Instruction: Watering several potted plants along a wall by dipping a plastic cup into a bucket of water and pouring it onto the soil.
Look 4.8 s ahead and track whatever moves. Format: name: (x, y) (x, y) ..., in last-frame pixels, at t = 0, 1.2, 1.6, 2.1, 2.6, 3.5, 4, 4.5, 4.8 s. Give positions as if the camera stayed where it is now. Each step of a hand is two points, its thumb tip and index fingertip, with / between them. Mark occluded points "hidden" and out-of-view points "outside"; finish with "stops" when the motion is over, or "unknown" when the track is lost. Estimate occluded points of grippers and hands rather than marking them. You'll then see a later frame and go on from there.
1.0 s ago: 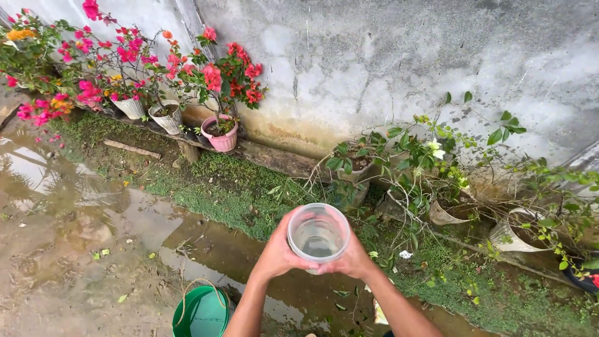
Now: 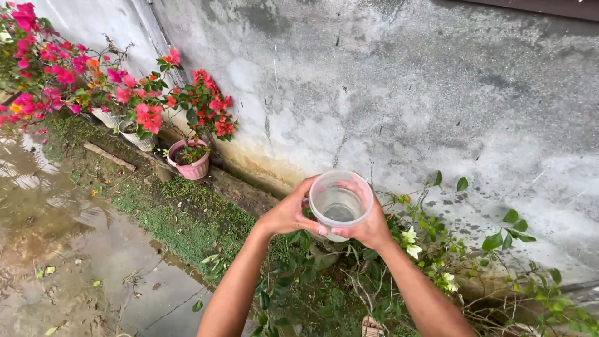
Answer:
clear plastic cup: (340, 203) (373, 123) (369, 120) (366, 122) (363, 122) (358, 117) (357, 120) (371, 140) (378, 160)
left hand: (330, 236)/(327, 173) (347, 150)/(347, 152) (347, 147)/(347, 150) (346, 149)/(346, 151) (343, 149)/(343, 150) (338, 149)/(340, 148) (340, 153)/(343, 152) (326, 162)/(322, 150) (316, 181)/(312, 161)
right hand: (330, 233)/(350, 175) (358, 147)/(386, 102) (359, 146)/(384, 100) (358, 148)/(381, 102) (355, 147)/(379, 103) (348, 142)/(372, 96) (350, 146)/(371, 99) (360, 152)/(383, 117) (366, 175)/(390, 141)

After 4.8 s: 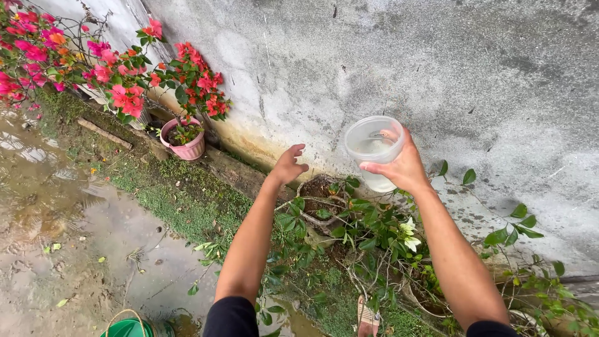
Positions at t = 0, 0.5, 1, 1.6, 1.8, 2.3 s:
clear plastic cup: (375, 150) (334, 195) (300, 198) (293, 145) (297, 140) (302, 135)
left hand: (308, 168)/(304, 144) (342, 238)/(310, 181) (317, 226)/(279, 178) (293, 173)/(275, 123) (295, 170)/(281, 119) (298, 162)/(288, 112)
right hand: (361, 167)/(389, 127) (324, 216)/(342, 166) (317, 225)/(313, 182) (323, 160)/(323, 155) (318, 154)/(319, 151) (323, 148)/(323, 152)

